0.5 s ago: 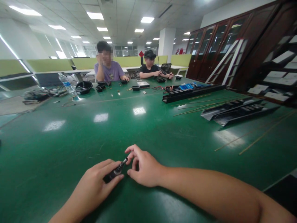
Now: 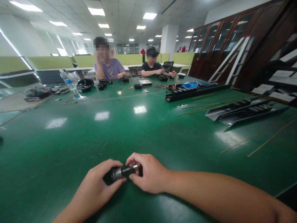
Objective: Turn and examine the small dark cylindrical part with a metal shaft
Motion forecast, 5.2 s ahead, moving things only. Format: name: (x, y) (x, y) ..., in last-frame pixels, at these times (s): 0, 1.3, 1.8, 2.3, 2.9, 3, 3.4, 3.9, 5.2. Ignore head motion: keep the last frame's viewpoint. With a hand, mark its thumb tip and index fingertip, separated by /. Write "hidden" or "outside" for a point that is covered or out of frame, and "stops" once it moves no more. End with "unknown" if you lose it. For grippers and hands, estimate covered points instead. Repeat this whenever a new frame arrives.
right hand: (132, 177)/(127, 169) (129, 179)/(127, 174) (129, 179)/(128, 175) (129, 180)/(129, 176) (130, 182)/(131, 177) stops

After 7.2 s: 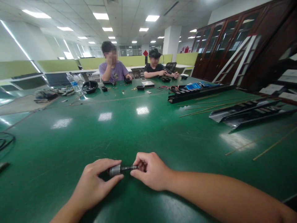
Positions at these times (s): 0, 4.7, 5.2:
right hand: (132, 174)/(136, 172) (132, 198)/(140, 205) (143, 195)/(153, 199)

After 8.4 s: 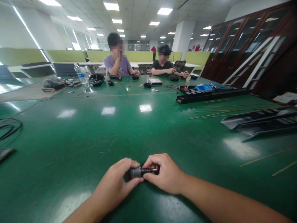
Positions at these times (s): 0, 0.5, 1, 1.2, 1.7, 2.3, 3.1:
small dark cylindrical part with metal shaft: (141, 172) (140, 172) (140, 172) (140, 172) (139, 172) (138, 172) (136, 168)
left hand: (139, 179)/(140, 170) (139, 178)/(139, 169) (138, 178)/(138, 168) (138, 178)/(138, 168) (137, 180)/(137, 170) (136, 178)/(135, 168) (134, 175)/(135, 165)

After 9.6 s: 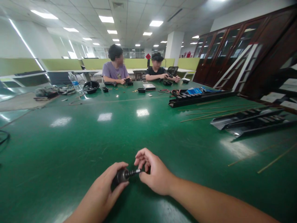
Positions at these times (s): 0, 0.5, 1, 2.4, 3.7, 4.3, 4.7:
small dark cylindrical part with metal shaft: (126, 175) (129, 176) (129, 176) (132, 178) (129, 178) (128, 177) (126, 176)
left hand: (124, 181)/(127, 168) (126, 183)/(129, 170) (126, 183)/(128, 172) (128, 184)/(131, 176) (125, 183)/(128, 176) (123, 183)/(127, 175) (122, 182)/(124, 174)
right hand: (142, 177)/(136, 161) (137, 183)/(133, 173) (137, 182)/(133, 173) (134, 182)/(134, 180) (134, 183)/(136, 179) stops

